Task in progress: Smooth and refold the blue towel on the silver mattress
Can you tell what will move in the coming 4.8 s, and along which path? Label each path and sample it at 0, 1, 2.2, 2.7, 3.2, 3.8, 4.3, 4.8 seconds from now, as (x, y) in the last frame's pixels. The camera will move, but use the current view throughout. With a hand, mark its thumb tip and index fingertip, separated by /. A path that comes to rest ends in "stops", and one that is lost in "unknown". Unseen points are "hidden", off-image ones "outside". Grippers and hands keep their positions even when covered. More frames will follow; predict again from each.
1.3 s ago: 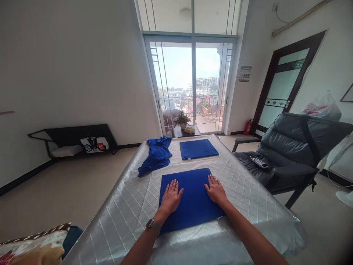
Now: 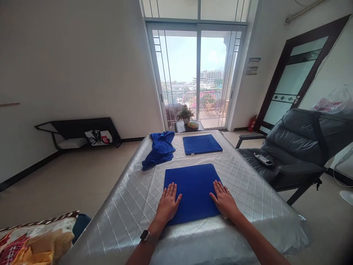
left hand: (180, 195)/(177, 184) (180, 196)/(177, 184) (173, 204)/(166, 192) (199, 207)/(194, 193) (183, 211)/(174, 197) (183, 210)/(174, 197) (194, 203)/(187, 190) (187, 203)/(181, 191)
right hand: (210, 193)/(213, 182) (186, 195)/(188, 184) (214, 193)/(214, 182) (213, 194)/(213, 184) (213, 194)/(212, 183) (197, 200)/(199, 187) (208, 198)/(211, 186) (208, 198)/(210, 186)

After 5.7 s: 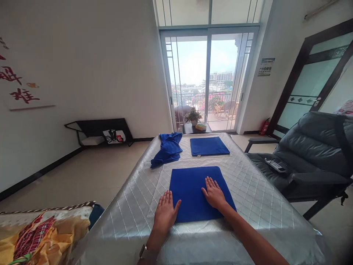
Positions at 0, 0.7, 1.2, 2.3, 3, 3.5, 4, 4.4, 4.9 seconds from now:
left hand: (182, 200)/(174, 190) (188, 187)/(182, 179) (183, 187)/(177, 179) (206, 179)/(201, 171) (186, 177)/(180, 171) (186, 177)/(180, 170) (186, 177)/(180, 171) (194, 177)/(188, 169) (192, 172)/(187, 167)
right hand: (201, 187)/(205, 178) (203, 187)/(205, 178) (201, 183)/(203, 176) (207, 177)/(211, 169) (207, 177)/(211, 169) (200, 174)/(202, 167) (207, 172)/(209, 166) (212, 172)/(215, 166) unknown

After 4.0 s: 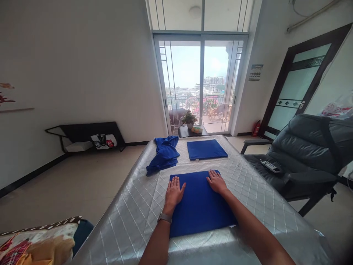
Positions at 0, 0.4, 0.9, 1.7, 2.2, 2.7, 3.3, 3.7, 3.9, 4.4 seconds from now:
left hand: (185, 184)/(179, 177) (194, 183)/(187, 175) (192, 178)/(185, 173) (184, 178)/(178, 173) (184, 179)/(178, 173) (184, 179)/(178, 173) (203, 179)/(198, 173) (183, 180)/(178, 174) stops

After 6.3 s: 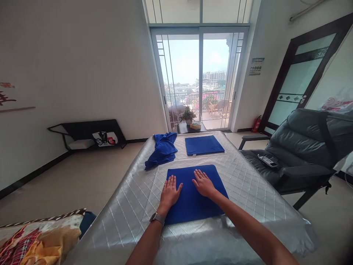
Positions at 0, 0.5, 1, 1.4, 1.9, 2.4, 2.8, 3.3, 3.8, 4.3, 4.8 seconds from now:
left hand: (182, 184)/(175, 176) (182, 184)/(175, 177) (192, 188)/(188, 177) (189, 195)/(183, 183) (184, 196)/(177, 185) (184, 196)/(177, 185) (189, 196)/(182, 185) (188, 202)/(180, 190) (181, 205)/(174, 191) stops
right hand: (194, 179)/(195, 171) (201, 181)/(205, 173) (207, 180)/(210, 172) (207, 180)/(210, 172) (198, 184)/(199, 175) (206, 189)/(209, 179) (211, 188)/(214, 179) (211, 188)/(215, 179) (207, 190)/(208, 180) (200, 202)/(203, 188) (215, 199)/(217, 187)

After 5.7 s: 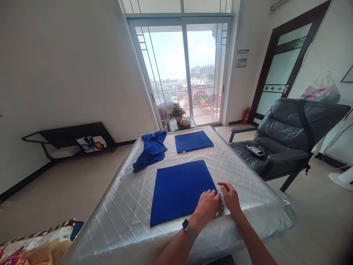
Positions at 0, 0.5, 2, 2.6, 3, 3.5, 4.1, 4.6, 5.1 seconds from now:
blue towel with white tag: (184, 189) (185, 189) (171, 190) (190, 186) (204, 198) (203, 206) (217, 195) (194, 191) (195, 218)
left hand: (222, 205)/(219, 200) (220, 203)/(220, 203) (203, 163)/(205, 165) (163, 147)/(167, 148) (174, 176)/(176, 162) (193, 196)/(201, 178) (174, 181)/(178, 182) (130, 182)/(135, 175) (137, 183)/(141, 180)
right hand: (222, 185)/(218, 184) (223, 184)/(220, 185) (168, 228)/(164, 228) (213, 192)/(209, 193) (218, 167)/(215, 169) (213, 179)/(210, 181) (244, 171)/(240, 166) (266, 172)/(252, 166) (239, 171)/(232, 170)

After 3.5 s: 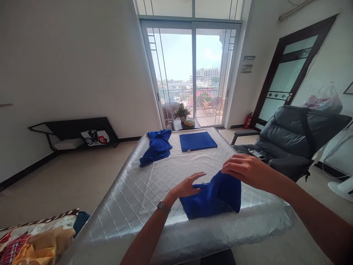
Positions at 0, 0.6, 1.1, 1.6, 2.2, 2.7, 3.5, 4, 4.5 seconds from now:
blue towel with white tag: (214, 197) (224, 190) (207, 183) (205, 208) (189, 153) (190, 177) stops
left hand: (200, 192)/(208, 175) (184, 176)/(186, 177) (152, 169)/(156, 164) (155, 173)/(157, 171) (158, 159)/(159, 156) (165, 202)/(169, 202) (162, 206)/(167, 204) (210, 186)/(208, 176) (186, 192)/(179, 182)
right hand: (226, 172)/(221, 175) (252, 168)/(247, 164) (274, 167)/(261, 163) (248, 167)/(241, 167) (221, 150)/(218, 150) (222, 191)/(217, 192) (218, 190)/(216, 193) (209, 188)/(207, 179) (207, 187)/(209, 177)

